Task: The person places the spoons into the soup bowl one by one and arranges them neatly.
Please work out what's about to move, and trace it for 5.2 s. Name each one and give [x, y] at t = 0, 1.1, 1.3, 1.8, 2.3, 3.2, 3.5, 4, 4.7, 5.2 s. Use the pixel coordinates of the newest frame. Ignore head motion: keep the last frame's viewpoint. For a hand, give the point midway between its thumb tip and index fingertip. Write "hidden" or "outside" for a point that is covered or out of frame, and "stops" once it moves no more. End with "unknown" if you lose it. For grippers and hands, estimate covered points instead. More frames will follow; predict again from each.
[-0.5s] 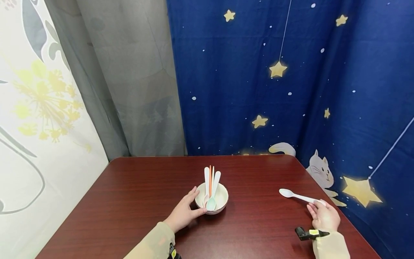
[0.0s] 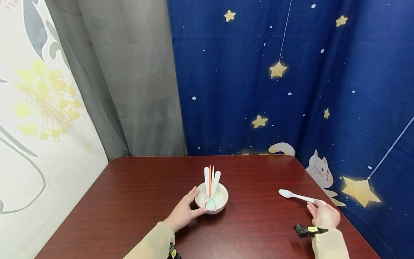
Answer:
white plastic spoon: [302, 198] [298, 194] [296, 193] [292, 190] [285, 187] [273, 183] [268, 180] [261, 178] [255, 176] [250, 176]
right hand: [313, 200] [311, 193] [310, 192] [305, 188] [298, 184] [284, 178] [279, 174] [272, 171] [265, 169] [260, 167]

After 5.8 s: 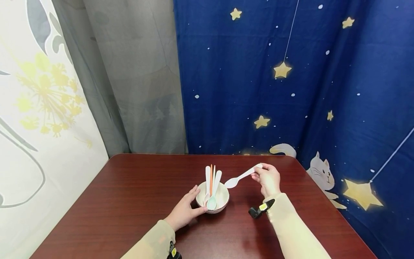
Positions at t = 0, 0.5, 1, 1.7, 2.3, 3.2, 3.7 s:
white plastic spoon: [244, 176] [236, 177] [230, 180] [225, 186] [222, 190] [219, 190] [218, 190]
right hand: [253, 167] [244, 167] [237, 170] [230, 175] [226, 176] [221, 177] [220, 176]

